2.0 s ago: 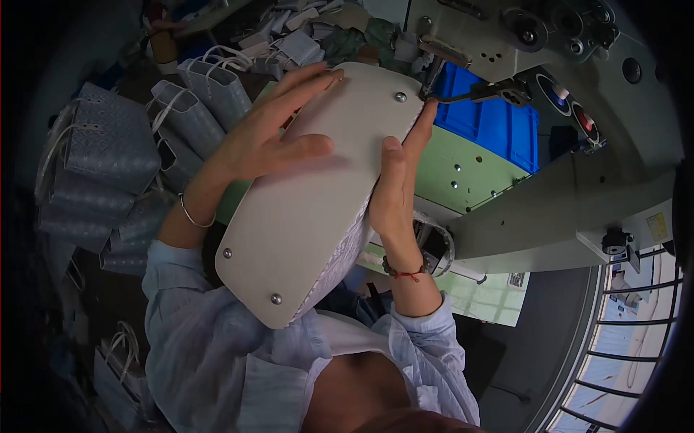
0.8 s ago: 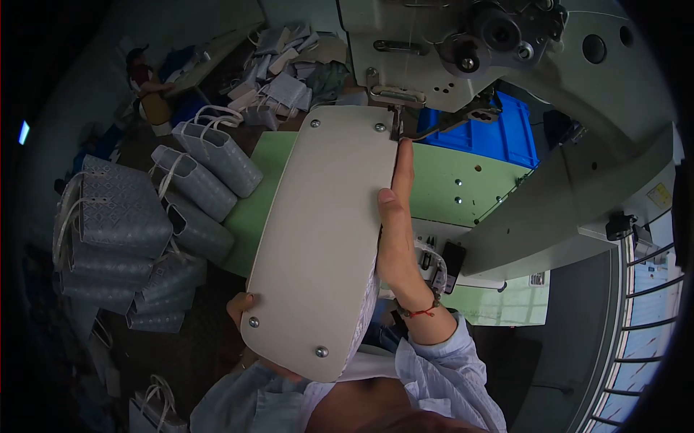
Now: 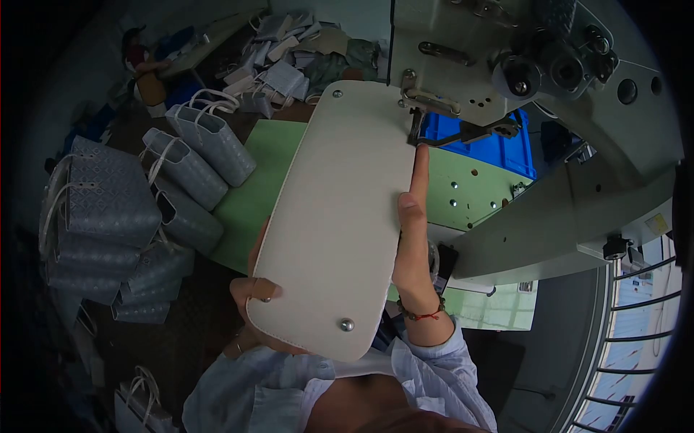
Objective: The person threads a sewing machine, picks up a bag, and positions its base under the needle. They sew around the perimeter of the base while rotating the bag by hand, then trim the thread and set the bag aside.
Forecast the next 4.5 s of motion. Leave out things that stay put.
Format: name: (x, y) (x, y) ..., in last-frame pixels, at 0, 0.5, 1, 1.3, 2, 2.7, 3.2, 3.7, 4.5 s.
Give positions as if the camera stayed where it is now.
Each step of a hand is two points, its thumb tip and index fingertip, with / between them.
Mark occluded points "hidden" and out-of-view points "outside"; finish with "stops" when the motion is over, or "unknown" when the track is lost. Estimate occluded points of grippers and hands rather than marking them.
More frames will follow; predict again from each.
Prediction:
gray patterned handbag with white studded base: (340, 211) (344, 188) (350, 165) (353, 151) (359, 125) (367, 105) (368, 102) (353, 110) (306, 153)
left hand: (281, 306)/(276, 237) (327, 320)/(282, 250) (332, 295)/(289, 213) (340, 276)/(293, 192) (348, 234)/(314, 156) (353, 201)/(329, 124) (346, 166)/(403, 109) (359, 185)/(398, 115) (353, 229)/(388, 111)

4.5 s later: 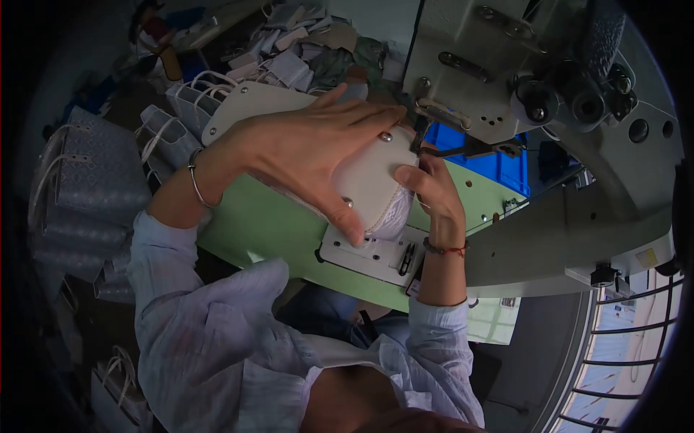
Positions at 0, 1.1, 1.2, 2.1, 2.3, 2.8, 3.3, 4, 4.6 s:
gray patterned handbag with white studded base: (309, 149) (312, 144) (313, 142) (316, 139) (317, 140) (316, 140) (317, 135) (317, 133) (312, 139)
left hand: (349, 232)/(396, 117) (314, 197)/(380, 147) (315, 196)/(380, 146) (318, 190)/(378, 141) (319, 191)/(380, 141) (320, 193)/(381, 142) (320, 183)/(382, 135) (322, 180)/(381, 133) (324, 189)/(379, 132)
right hand: (393, 170)/(386, 125) (377, 223)/(421, 173) (375, 222)/(421, 173) (384, 218)/(423, 166) (384, 219)/(423, 167) (450, 216)/(452, 182) (460, 220)/(460, 195) (660, 291)/(666, 276) (674, 272)/(675, 266)

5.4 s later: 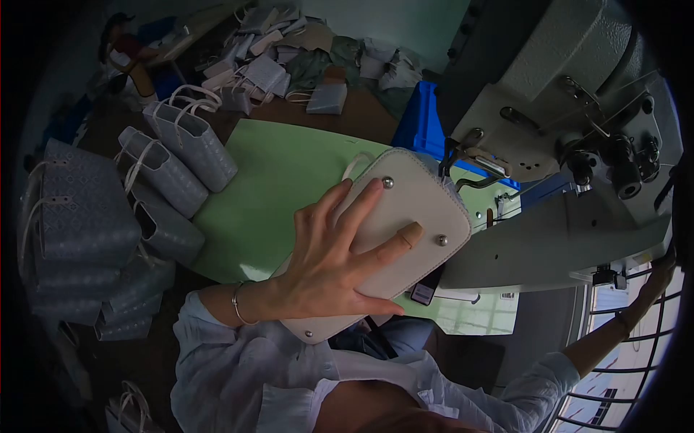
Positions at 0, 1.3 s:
gray patterned handbag with white studded base: (369, 244) (363, 263)
left hand: (391, 309)/(417, 238) (381, 284)/(397, 232)
right hand: (672, 256)/(677, 244) (401, 266)/(409, 256)

